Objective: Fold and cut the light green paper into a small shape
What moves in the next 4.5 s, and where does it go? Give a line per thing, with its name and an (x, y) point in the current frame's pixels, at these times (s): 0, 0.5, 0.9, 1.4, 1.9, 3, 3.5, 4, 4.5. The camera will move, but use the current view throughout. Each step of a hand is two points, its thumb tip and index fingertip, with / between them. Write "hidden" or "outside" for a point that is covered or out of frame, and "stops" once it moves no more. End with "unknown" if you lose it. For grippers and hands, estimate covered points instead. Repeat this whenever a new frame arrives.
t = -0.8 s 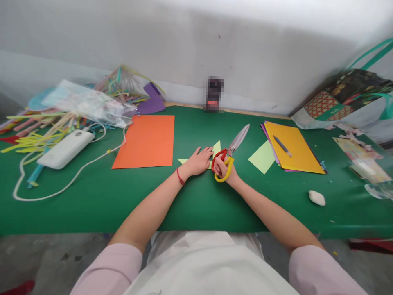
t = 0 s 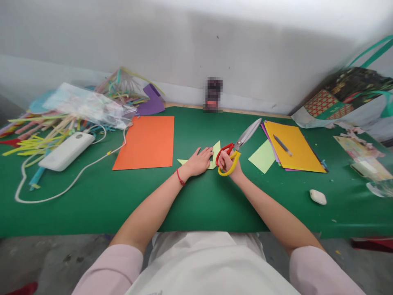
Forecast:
scissors with red and yellow handles: (236, 147) (231, 148) (225, 155) (236, 148) (229, 152) (240, 145) (239, 146) (239, 147) (236, 150)
right hand: (219, 150)/(224, 161) (214, 150)/(220, 161) (210, 159)/(217, 165) (218, 151)/(224, 161) (214, 155)/(219, 163) (221, 146)/(228, 158) (220, 148)/(226, 159) (220, 149)/(226, 159) (217, 153)/(223, 162)

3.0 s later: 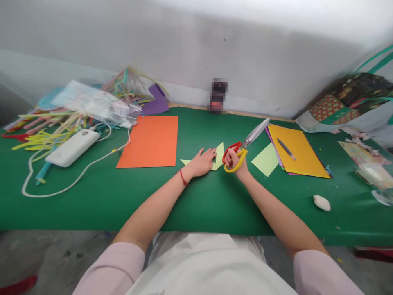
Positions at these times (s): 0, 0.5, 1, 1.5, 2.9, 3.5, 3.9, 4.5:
scissors with red and yellow handles: (243, 147) (242, 148) (242, 149) (239, 152) (235, 153) (236, 153) (233, 154) (236, 150)
right hand: (224, 148)/(230, 159) (223, 149)/(229, 160) (223, 150)/(229, 161) (220, 154)/(226, 164) (221, 155)/(226, 164) (218, 155)/(223, 164) (220, 156)/(225, 163) (222, 151)/(228, 160)

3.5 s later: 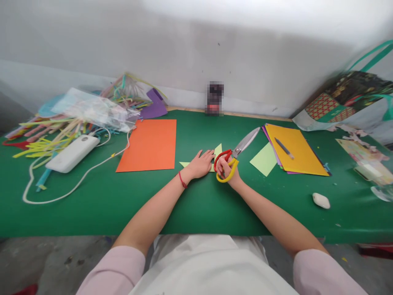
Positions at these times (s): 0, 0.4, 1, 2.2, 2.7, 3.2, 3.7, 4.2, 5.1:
scissors with red and yellow handles: (234, 154) (231, 155) (235, 150) (229, 144) (232, 143) (237, 145) (237, 149) (233, 136) (232, 135)
left hand: (210, 164)/(215, 157) (210, 163)/(214, 157) (209, 163)/(214, 157) (209, 163)/(214, 158) (210, 163)/(214, 157) (210, 163)/(214, 157) (217, 169)/(216, 157) stops
right hand: (216, 156)/(222, 165) (218, 157)/(224, 164) (220, 152)/(227, 161) (214, 147)/(220, 156) (216, 145)/(223, 155) (221, 146)/(228, 154) (220, 150)/(227, 158) (218, 135)/(224, 143) (218, 136)/(225, 142)

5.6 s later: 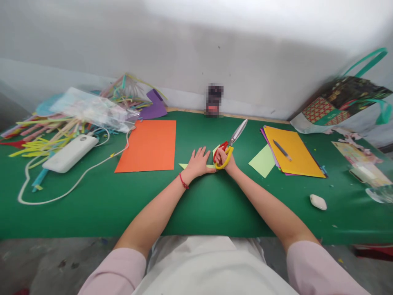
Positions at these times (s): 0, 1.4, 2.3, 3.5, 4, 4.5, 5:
scissors with red and yellow handles: (230, 145) (240, 150) (246, 153) stops
folded light green paper strip: (211, 166) (212, 161) (210, 164) (218, 177) stops
left hand: (216, 171)/(209, 152) (212, 169)/(208, 157) (211, 161)/(206, 167) (217, 161)/(214, 165) (219, 167)/(217, 169) (217, 172)/(214, 177) (219, 173)/(219, 177)
right hand: (214, 145)/(221, 154) (238, 156)/(242, 153) (210, 160)/(216, 165) (216, 170)/(215, 173) (216, 166)/(218, 169) (213, 166)/(218, 170) (214, 165)/(215, 172)

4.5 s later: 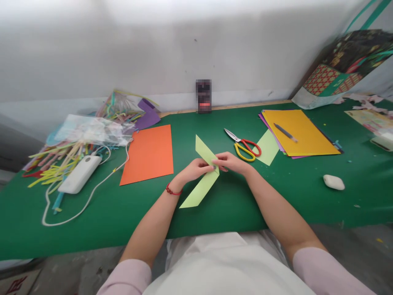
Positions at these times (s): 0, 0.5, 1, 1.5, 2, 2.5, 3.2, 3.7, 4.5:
folded light green paper strip: (212, 171) (215, 173) (215, 173) (217, 168) (215, 169) (215, 168) (213, 164) (220, 160) (215, 166)
left hand: (216, 168)/(215, 174) (218, 169)/(220, 173) (221, 170)/(223, 178) (220, 171)/(221, 176) (216, 171)/(220, 177) (215, 174)/(223, 178) (219, 163)/(215, 171) (199, 153)/(199, 149) (215, 165)/(219, 173)
right hand: (210, 163)/(217, 167) (211, 162)/(215, 169) (209, 160)/(217, 170) (213, 154)/(223, 164) (211, 156)/(220, 167) (210, 157)/(219, 167) (210, 156)/(216, 164) (216, 151)/(224, 159) (212, 158)/(219, 166)

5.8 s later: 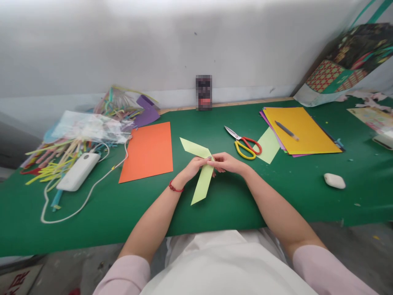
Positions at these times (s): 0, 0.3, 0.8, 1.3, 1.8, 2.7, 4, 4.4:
folded light green paper strip: (207, 161) (208, 161) (210, 160) (212, 164) (213, 164) (213, 160) (223, 157) (222, 159)
left hand: (213, 158)/(217, 169) (213, 156)/(216, 163) (210, 155)/(208, 159) (209, 152)/(211, 158) (208, 150)/(211, 159) (210, 152)/(216, 157) (207, 150)/(205, 151) (213, 157)/(209, 156)
right hand: (207, 163)/(211, 168) (209, 163)/(210, 167) (210, 160)/(209, 167) (211, 161)/(215, 169) (212, 162)/(210, 171) (213, 158)/(220, 165) (220, 154)/(230, 160) (218, 157)/(225, 163)

